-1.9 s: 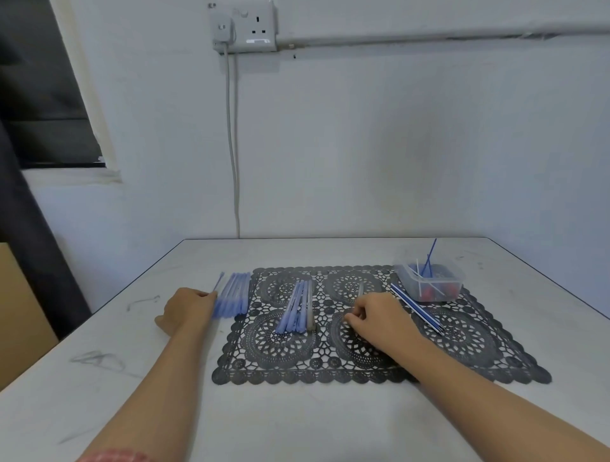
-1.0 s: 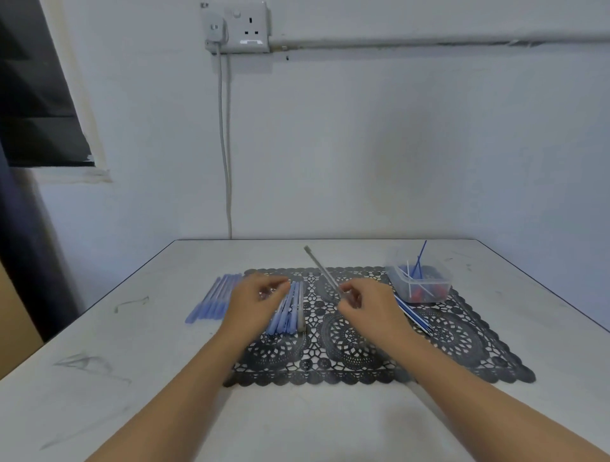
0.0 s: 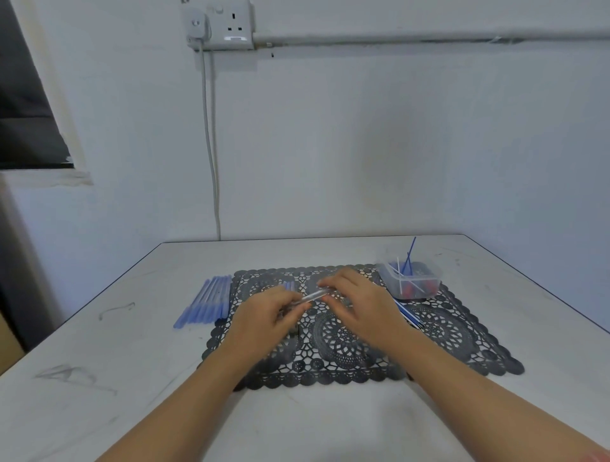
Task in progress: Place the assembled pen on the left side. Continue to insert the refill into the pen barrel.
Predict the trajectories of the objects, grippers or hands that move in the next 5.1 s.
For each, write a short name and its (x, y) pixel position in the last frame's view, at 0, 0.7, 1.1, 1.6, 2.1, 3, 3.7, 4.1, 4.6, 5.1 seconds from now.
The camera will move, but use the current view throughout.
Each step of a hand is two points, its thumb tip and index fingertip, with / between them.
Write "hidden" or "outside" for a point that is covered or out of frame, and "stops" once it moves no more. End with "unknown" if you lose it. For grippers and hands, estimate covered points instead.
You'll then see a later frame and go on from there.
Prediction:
grey translucent pen: (303, 300) (302, 300) (299, 301) (300, 302) (297, 301) (293, 296) stops
small grey pen tip: hidden hidden hidden hidden hidden hidden (330, 283) (346, 273) (342, 317) (340, 315)
left hand: (309, 304)/(308, 300) (308, 299)/(307, 297) (306, 300)/(304, 303) (307, 302)/(303, 303) (302, 301)/(297, 299) (298, 297)/(290, 293) (297, 295)/(289, 298) stops
right hand: (322, 293)/(317, 282) (329, 290)/(327, 286) (327, 296)/(322, 290) (321, 303)/(315, 287) (325, 299)/(316, 289) (334, 294)/(322, 294) (330, 284)/(325, 271) (346, 277)/(339, 265) (337, 310)/(339, 311) (335, 308)/(337, 311)

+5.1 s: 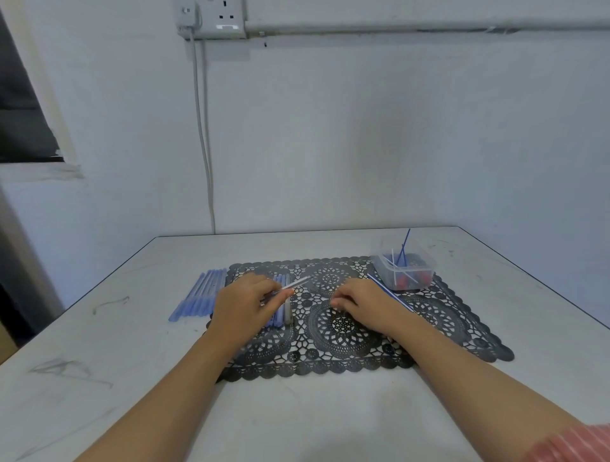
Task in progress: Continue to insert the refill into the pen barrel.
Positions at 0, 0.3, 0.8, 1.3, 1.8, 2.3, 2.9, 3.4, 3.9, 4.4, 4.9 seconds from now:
grey translucent pen: (285, 288) (287, 290) (289, 295) (290, 292) (289, 295) stops
thin black pen refill: hidden hidden hidden (321, 277) (330, 270) (388, 266) hidden hidden hidden (395, 308) (395, 308)
left hand: (290, 287)/(281, 290) (292, 290)/(283, 294) (297, 297)/(287, 300) (296, 296)/(289, 299) (298, 296)/(289, 300) (298, 296)/(289, 299) (299, 298)/(291, 300) (301, 296)/(293, 299) (301, 297)/(292, 301) (299, 298)/(292, 305) (295, 299)/(291, 305)
right hand: (330, 299)/(332, 302) (339, 275)/(327, 266) (320, 289)/(308, 278) (329, 275)/(323, 267) (352, 263)/(347, 254) (396, 239)/(393, 228) (363, 274)/(355, 269) (365, 280)/(355, 276) (374, 278)/(358, 275) (394, 238)/(382, 233) (401, 246)/(392, 248)

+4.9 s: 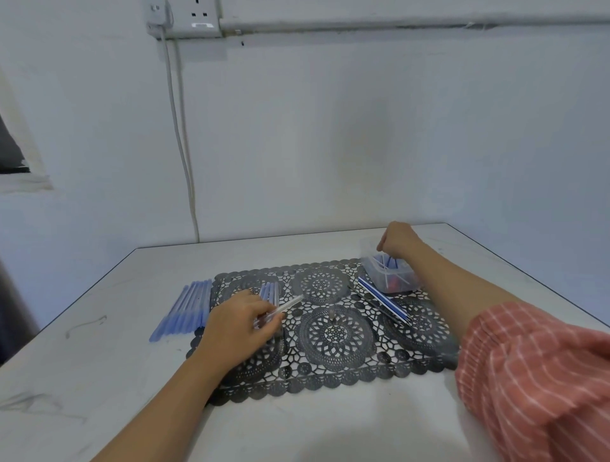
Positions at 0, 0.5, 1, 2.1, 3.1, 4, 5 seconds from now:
thin black pen refill: hidden hidden hidden (380, 233) (333, 275) (309, 295) (311, 298)
left hand: (284, 311)/(280, 317) (283, 310)/(280, 316) (284, 309)/(280, 316) (284, 311)/(278, 320) (279, 309)/(276, 317) (286, 310)/(284, 305) (289, 312)/(286, 307)
right hand: (391, 247)/(382, 249) (388, 253)/(385, 254) (388, 252)/(383, 251) (379, 220)/(379, 225) (333, 285)/(330, 278) (341, 301)/(307, 280) (329, 295)/(314, 289)

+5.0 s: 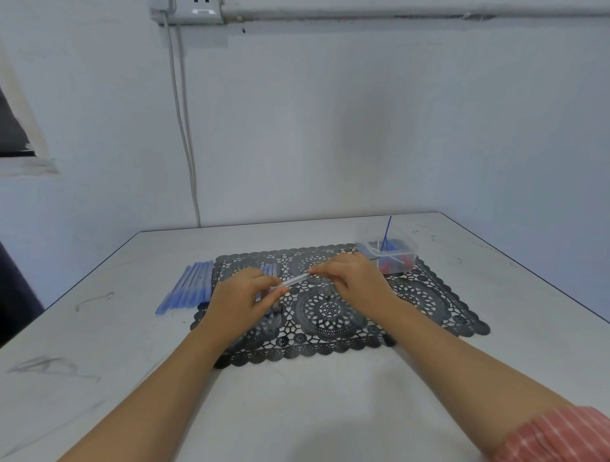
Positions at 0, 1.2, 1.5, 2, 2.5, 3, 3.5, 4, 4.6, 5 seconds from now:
small grey pen tip: (326, 296) hidden hidden hidden (323, 294) (317, 277) (313, 278) (314, 274) hidden hidden
right hand: (324, 273)/(310, 267) (328, 285)/(303, 276) (318, 276)/(300, 267) (336, 272)/(317, 266) (323, 293)/(319, 289) (318, 276)/(313, 271) (314, 279)/(309, 270) (313, 270)/(307, 263) (312, 268)/(311, 276) (312, 269)/(317, 283)

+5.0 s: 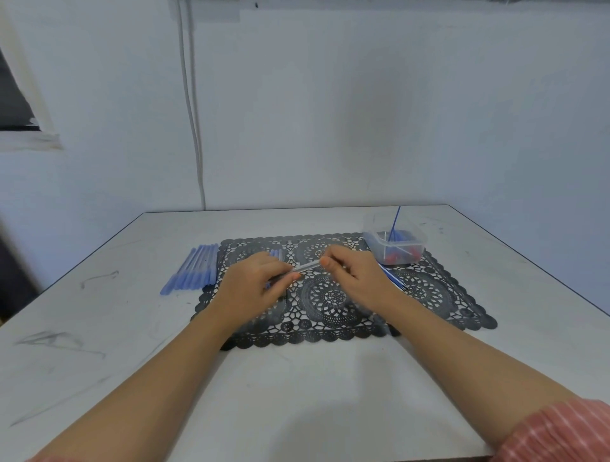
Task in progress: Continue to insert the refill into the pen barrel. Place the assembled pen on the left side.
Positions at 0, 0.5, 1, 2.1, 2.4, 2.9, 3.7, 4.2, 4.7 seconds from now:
grey translucent pen: (295, 269) (293, 269) (225, 234) hidden hidden hidden hidden hidden hidden
grey translucent pen: (281, 255) (281, 255) (281, 255) (281, 255) (281, 255) (281, 255) (272, 269) (313, 273) (327, 240)
left hand: (300, 272)/(297, 272) (298, 271)/(294, 263) (221, 249)/(219, 232) (231, 276)/(244, 270) (226, 274)/(237, 267) (235, 260)/(238, 248) (238, 267)/(240, 254) (239, 267)/(240, 255) (254, 253)/(258, 253)
right hand: (320, 255)/(325, 270) (321, 250)/(332, 278) (299, 291)/(304, 259) (299, 300)/(301, 269) (300, 300)/(300, 270) (295, 285)/(291, 263) (282, 303)/(277, 294) (316, 282)/(310, 270) (338, 247)/(329, 232)

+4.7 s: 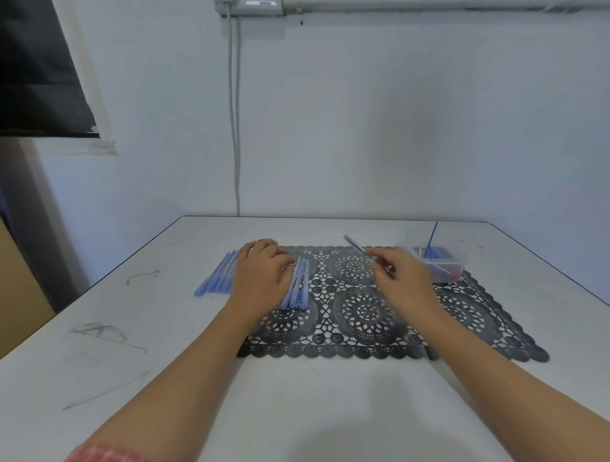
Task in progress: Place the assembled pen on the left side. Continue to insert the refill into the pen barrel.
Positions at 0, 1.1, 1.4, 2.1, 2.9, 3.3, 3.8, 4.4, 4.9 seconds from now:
grey translucent pen: (370, 255) (343, 267) (341, 272) (338, 274) (332, 272) (330, 274) (328, 277) (322, 272) (320, 271)
small grey pen tip: hidden hidden hidden hidden hidden hidden (356, 277) (380, 250) (370, 286)
left hand: (289, 262)/(292, 263) (323, 267)/(325, 262) (325, 268)/(323, 274) (319, 268)/(313, 283) (314, 268)/(310, 278) (316, 269)/(310, 277) (313, 271)/(305, 284) (310, 269)/(309, 277) (310, 269)/(308, 276)
right hand: (374, 261)/(365, 245) (358, 269)/(358, 265) (362, 272)/(362, 270) (364, 275)/(355, 263) (362, 276)/(352, 263) (360, 277)/(354, 274) (369, 283)/(352, 277) (392, 266)/(370, 243) (379, 292)/(362, 285)

